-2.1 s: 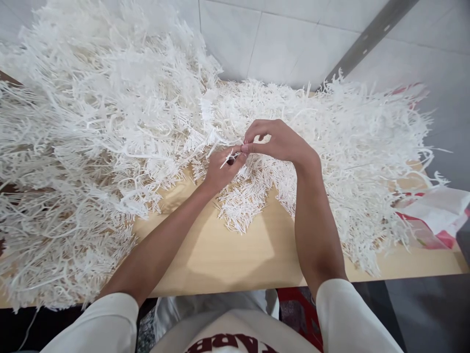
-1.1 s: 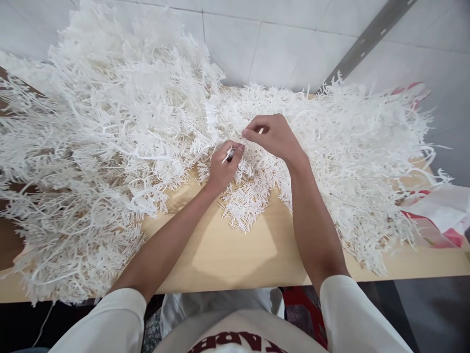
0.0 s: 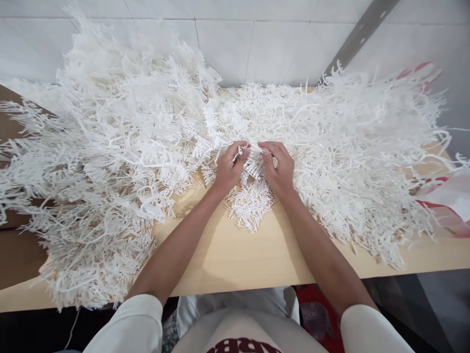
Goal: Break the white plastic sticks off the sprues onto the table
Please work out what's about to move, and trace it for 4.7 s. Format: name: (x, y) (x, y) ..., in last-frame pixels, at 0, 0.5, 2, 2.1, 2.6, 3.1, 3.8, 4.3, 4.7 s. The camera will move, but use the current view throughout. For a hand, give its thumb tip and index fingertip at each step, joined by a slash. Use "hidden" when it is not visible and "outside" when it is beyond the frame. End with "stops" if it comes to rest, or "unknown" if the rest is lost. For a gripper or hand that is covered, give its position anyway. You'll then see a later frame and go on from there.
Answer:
white branched plastic sprue: (240, 151) (249, 159) (245, 158) (245, 159) (241, 154) (242, 158) (242, 155) (234, 150) (238, 152)
left hand: (250, 148)/(250, 148) (258, 159)/(257, 159) (254, 159)/(253, 158) (252, 159)/(251, 159) (252, 152)/(250, 152) (250, 153)/(247, 155) (252, 152)/(251, 154) (244, 145)/(242, 148) (248, 150)/(248, 151)
right hand: (265, 152)/(256, 145) (262, 154)/(258, 154) (258, 156)/(261, 166) (257, 158)/(261, 169) (265, 150)/(261, 143) (260, 160)/(260, 167) (256, 157)/(256, 161) (265, 155)/(263, 160) (252, 161)/(252, 166)

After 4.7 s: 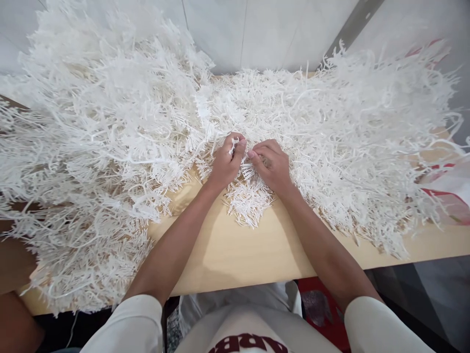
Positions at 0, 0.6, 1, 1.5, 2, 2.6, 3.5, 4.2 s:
white branched plastic sprue: (234, 144) (233, 144) (227, 140) (217, 135) (231, 142) (225, 138) (231, 141) (229, 140)
left hand: (245, 140)/(245, 142) (238, 134)/(236, 141) (238, 136)/(237, 138) (232, 132)/(231, 136) (241, 136)/(240, 139) (236, 134)/(234, 138) (243, 137)/(241, 140) (241, 135)/(239, 140)
right hand: (250, 153)/(250, 158) (254, 155)/(260, 168) (248, 152)/(253, 146) (249, 161)/(253, 169) (249, 157)/(245, 148) (252, 163)/(249, 167) (253, 154)/(256, 163) (242, 164)/(239, 161)

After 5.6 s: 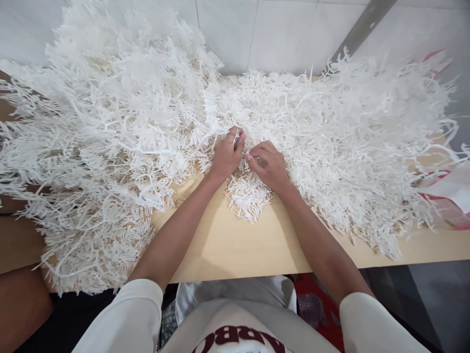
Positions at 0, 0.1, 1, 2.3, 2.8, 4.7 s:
left hand: (247, 133)/(245, 137) (249, 135)/(247, 137) (245, 134)/(245, 135) (248, 136)/(246, 137) (241, 130)/(239, 133) (238, 139)/(241, 132)
right hand: (246, 157)/(247, 161) (250, 154)/(251, 161) (246, 160)/(245, 162) (248, 160)/(248, 165) (264, 152)/(256, 144) (262, 154)/(254, 140)

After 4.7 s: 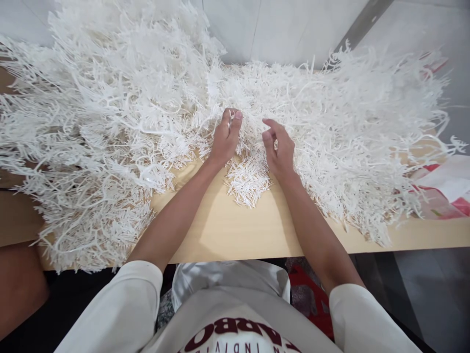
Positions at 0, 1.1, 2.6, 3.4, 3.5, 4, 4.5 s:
white branched plastic sprue: (231, 119) (243, 128) (237, 124) (245, 131) (244, 129) (236, 130) (247, 132)
left hand: (240, 122)/(243, 118) (255, 132)/(252, 124) (250, 123)/(246, 127) (259, 133)/(256, 126) (254, 129)/(254, 125) (256, 131)/(257, 117) (261, 133)/(254, 135)
right hand: (263, 138)/(256, 125) (261, 135)/(256, 130) (259, 136)/(256, 138) (277, 128)/(278, 118) (282, 127)/(280, 117) (272, 128)/(263, 121) (262, 132)/(257, 128)

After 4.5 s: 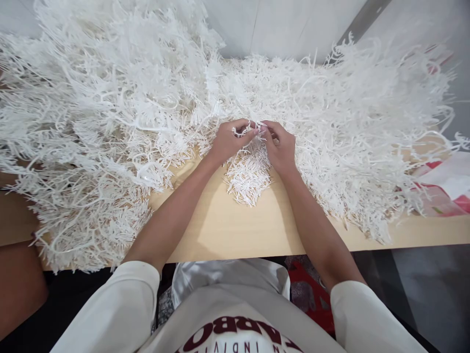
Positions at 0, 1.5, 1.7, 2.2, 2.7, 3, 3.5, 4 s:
white branched plastic sprue: (248, 128) (245, 137) (247, 140) (245, 134) (246, 133) (246, 133) (240, 127) (242, 130)
left hand: (262, 130)/(254, 132) (258, 131)/(252, 136) (259, 133)/(252, 140) (255, 124)/(250, 132) (258, 129)/(254, 131) (258, 129)/(255, 131) (249, 118)/(247, 122) (256, 123)/(251, 130)
right hand: (263, 129)/(257, 124) (259, 133)/(254, 131) (258, 135)/(253, 135) (269, 127)/(266, 126) (257, 132)/(255, 123) (261, 128)/(257, 129) (261, 130)/(260, 133) (255, 132)/(254, 128)

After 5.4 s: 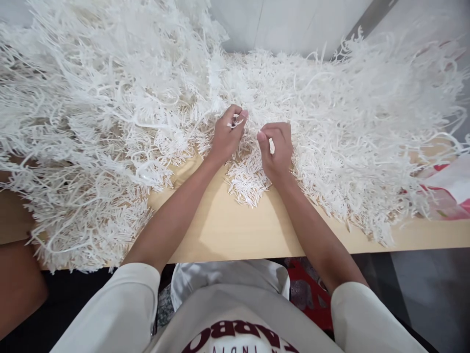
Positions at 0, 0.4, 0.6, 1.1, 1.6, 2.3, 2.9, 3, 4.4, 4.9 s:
left hand: (246, 108)/(247, 117) (246, 109)/(252, 108) (251, 113)/(252, 102) (233, 103)/(250, 114) (230, 105)/(248, 122) (245, 123)/(254, 109) (264, 128)/(261, 128) (264, 127)/(260, 129) (266, 131)/(259, 135) (262, 124)/(258, 129)
right hand: (263, 137)/(258, 137) (258, 129)/(258, 129) (248, 138)/(247, 132) (281, 124)/(281, 110) (252, 139)/(251, 129) (266, 129)/(263, 117) (268, 128)/(262, 120) (267, 127)/(261, 121) (265, 131)/(259, 130) (268, 124)/(263, 120)

